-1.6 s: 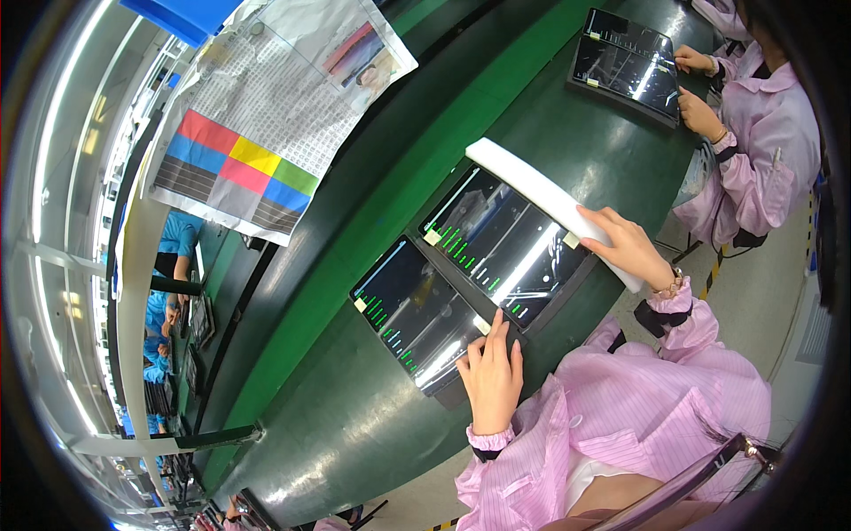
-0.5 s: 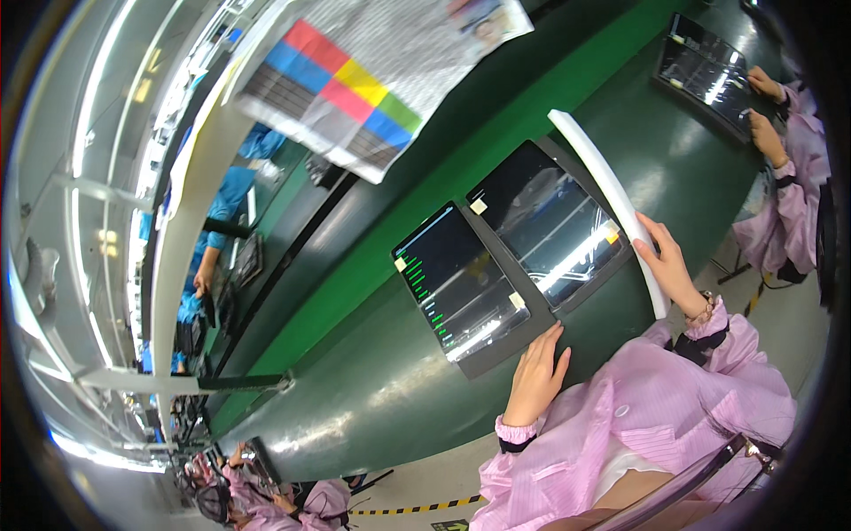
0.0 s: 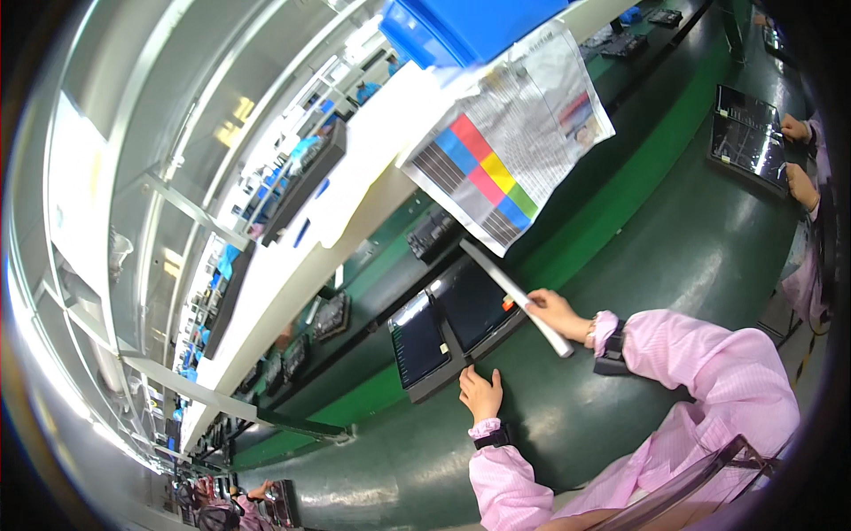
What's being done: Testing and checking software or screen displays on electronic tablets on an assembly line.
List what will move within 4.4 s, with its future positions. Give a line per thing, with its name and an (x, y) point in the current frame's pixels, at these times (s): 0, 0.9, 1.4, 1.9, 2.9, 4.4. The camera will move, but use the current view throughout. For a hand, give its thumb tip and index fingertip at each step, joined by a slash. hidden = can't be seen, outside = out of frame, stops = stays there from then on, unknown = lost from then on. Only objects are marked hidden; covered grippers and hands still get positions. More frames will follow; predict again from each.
white foam strip: (516, 295) (579, 328) (582, 345) (579, 361) (585, 353) (560, 391)
black tablet with stickers: (418, 340) (396, 349) stops
black tablet with stickers: (472, 303) (460, 320) stops
black foam tray: (449, 333) (426, 344) stops
black tablet with stickers: (749, 151) (749, 151) (749, 151) (749, 151) (644, 267) (594, 365)
black tablet with stickers: (749, 112) (749, 112) (749, 112) (749, 112) (686, 209) (666, 303)
black foam tray: (749, 134) (749, 134) (749, 134) (749, 134) (666, 237) (637, 343)
left hand: (499, 375)/(475, 369) (565, 394)/(569, 359) (589, 393)/(589, 359) (561, 320)/(562, 311) (598, 372)/(574, 343) (553, 397)/(546, 376)
right hand: (529, 310)/(531, 300) (585, 357)/(574, 335) (584, 370)/(573, 356) (584, 343)/(575, 350) (697, 166)/(712, 180) (660, 334)/(660, 294)

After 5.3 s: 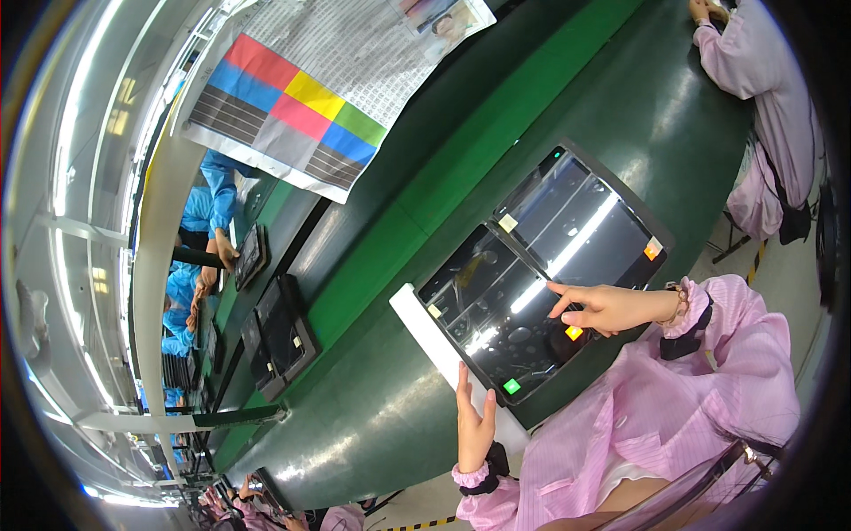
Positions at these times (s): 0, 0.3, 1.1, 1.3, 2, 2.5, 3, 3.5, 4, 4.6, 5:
black tablet with stickers: (503, 312) (494, 326) (491, 323) (498, 324) (484, 278) (416, 186) (391, 160) (389, 163) (389, 158) (407, 155) (482, 214)
left hand: (495, 396)/(466, 372) (460, 391)/(448, 374) (441, 393)/(452, 370) (447, 386)/(460, 362) (433, 365)/(441, 335) (393, 313)/(394, 272) (429, 278)/(410, 261) (433, 281)/(408, 263) (440, 279)/(421, 261) (447, 281)/(429, 261) (430, 272)/(416, 239)
right hand: (564, 325)/(558, 322) (566, 348)/(557, 354) (533, 256)/(526, 179) (543, 244)/(531, 169) (555, 195)/(505, 240) (493, 88)/(458, 134) (450, 71)/(421, 110) (442, 75)/(413, 114) (446, 70)/(417, 108) (474, 68)/(441, 104) (553, 134)/(532, 168)

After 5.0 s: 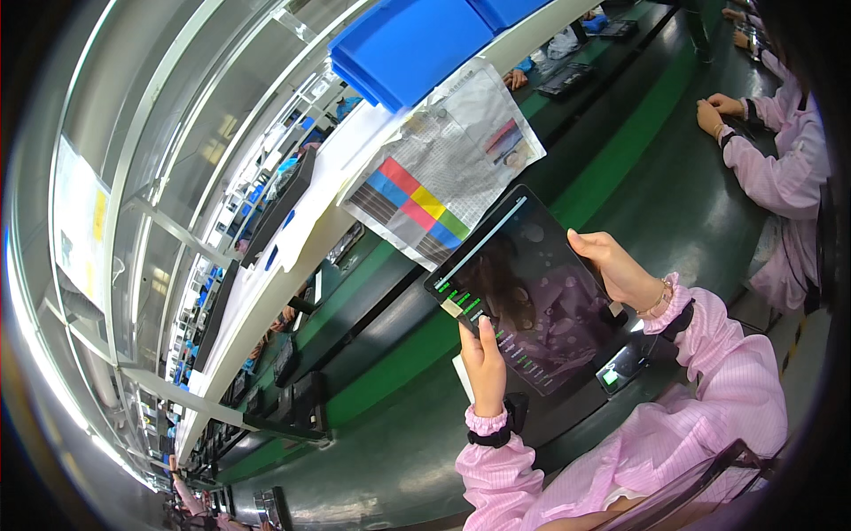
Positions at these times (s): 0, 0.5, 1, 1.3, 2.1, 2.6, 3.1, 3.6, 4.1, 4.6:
white foam strip: (472, 392) (472, 392) (472, 392) (472, 392) (472, 392) (472, 392) (472, 392) (472, 392) (493, 419) (522, 362)
black tablet with stickers: (524, 292) (512, 264) (488, 282) (486, 283) (487, 287) (489, 286) (501, 318) (500, 365) (526, 365) (512, 369)
left hand: (483, 325)/(478, 305) (537, 376)/(517, 357) (535, 398)/(515, 379) (532, 402)/(502, 379) (531, 404)/(507, 382) (532, 404)/(515, 385) (509, 405)/(486, 379) (449, 391)/(454, 376) (536, 468)/(506, 446) (566, 406)/(547, 375)
right hand: (570, 237)/(556, 260) (591, 211)/(564, 237) (567, 229)/(540, 260) (564, 228)/(537, 258) (567, 229)/(534, 259) (566, 231)/(536, 259) (559, 264)/(553, 296) (530, 317)/(513, 320) (534, 319)/(533, 326) (587, 315)/(575, 305)

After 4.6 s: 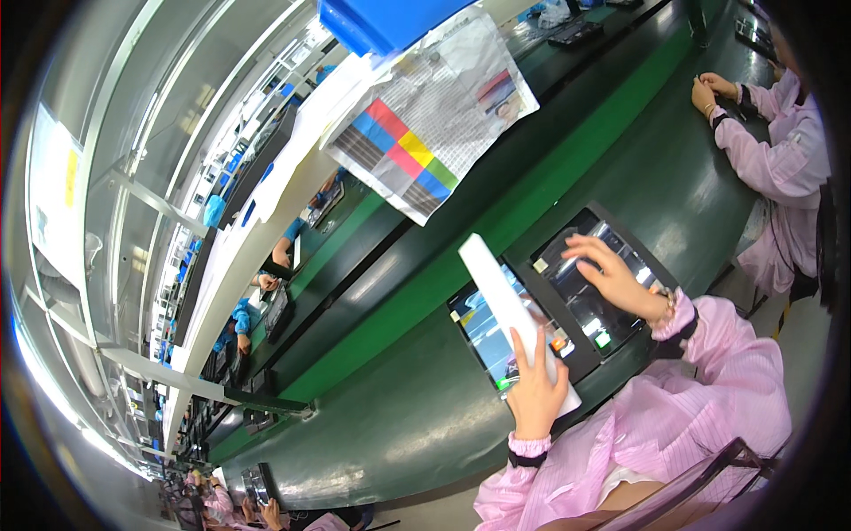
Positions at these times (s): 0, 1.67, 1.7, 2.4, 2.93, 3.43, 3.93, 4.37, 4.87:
white foam strip: (516, 320) (544, 306) stops
black tablet with stickers: (598, 279) (610, 270) (610, 272) (630, 275) (631, 271) (634, 276) (560, 279) (512, 319) (520, 326)
left hand: (561, 369)/(541, 336) (526, 408)/(494, 392) (526, 407)/(492, 392) (526, 407)/(483, 375) (526, 408)/(481, 367) (526, 408)/(488, 379) (532, 371)/(544, 339) (492, 403)/(489, 376) (504, 404)/(498, 377)
right hand: (584, 273)/(572, 262) (651, 224)/(658, 223) (653, 223)/(662, 228) (677, 225)/(687, 250) (651, 218)/(651, 242) (666, 240)/(657, 253) (622, 254)/(609, 267) (549, 259)/(528, 223) (540, 284)/(526, 300)

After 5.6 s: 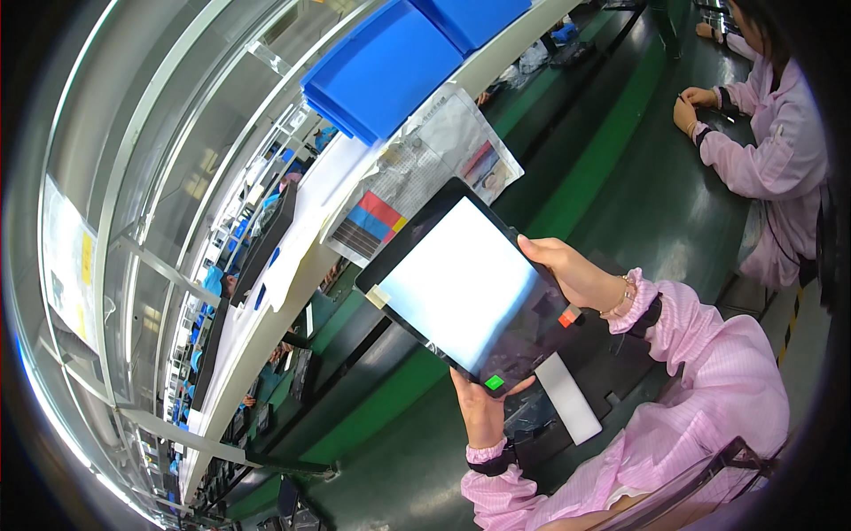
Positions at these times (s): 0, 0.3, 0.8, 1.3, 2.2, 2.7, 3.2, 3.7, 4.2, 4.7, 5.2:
black tablet with stickers: (468, 287) (459, 275) (454, 279) (449, 272) (482, 289) (545, 338) (517, 320) (504, 327) (497, 329) stops
left hand: (479, 387)/(456, 354) (492, 370)/(450, 338) (489, 370)/(445, 339) (481, 360)/(439, 331) (499, 372)/(470, 344) (501, 367)/(509, 356) (548, 417)/(530, 399) (534, 429)/(516, 408) (533, 430)/(522, 414) (531, 430)/(525, 419) (532, 429)/(525, 422)
right hand: (523, 242)/(497, 265) (505, 228)/(485, 253) (498, 230)/(479, 256) (490, 222)/(471, 246) (529, 243)/(508, 265) (598, 301)/(577, 320) (600, 283)/(575, 307) (592, 292)/(561, 311) (586, 290)/(553, 310) stops

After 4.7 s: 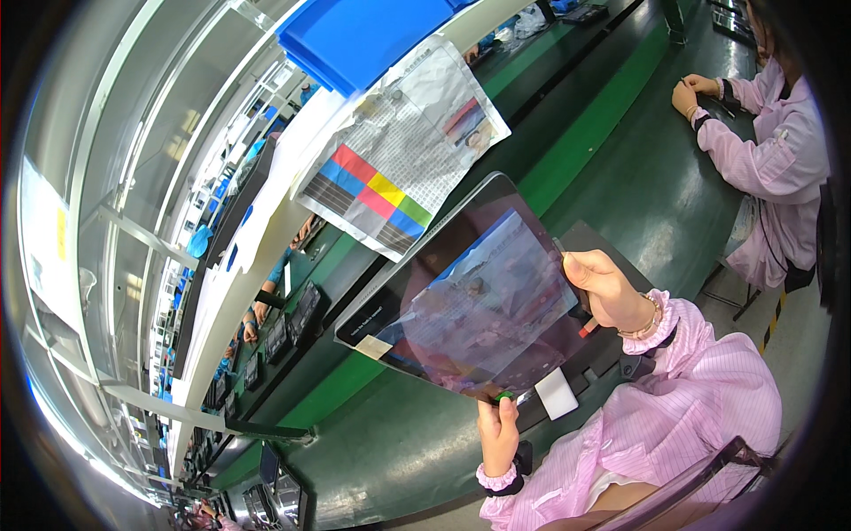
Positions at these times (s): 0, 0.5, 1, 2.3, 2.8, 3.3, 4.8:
white foam strip: (533, 342) (533, 342) (533, 342) (526, 321) (517, 328) (546, 260) (598, 239)
black tablet with stickers: (469, 295) (468, 293) (469, 293) (589, 285) (577, 287) stops
left hand: (505, 402)/(500, 391) (507, 401)/(499, 393) (505, 401)/(502, 395) (556, 353)/(537, 340) (545, 364)/(530, 342) (575, 351)/(568, 325) (587, 377)/(586, 364)

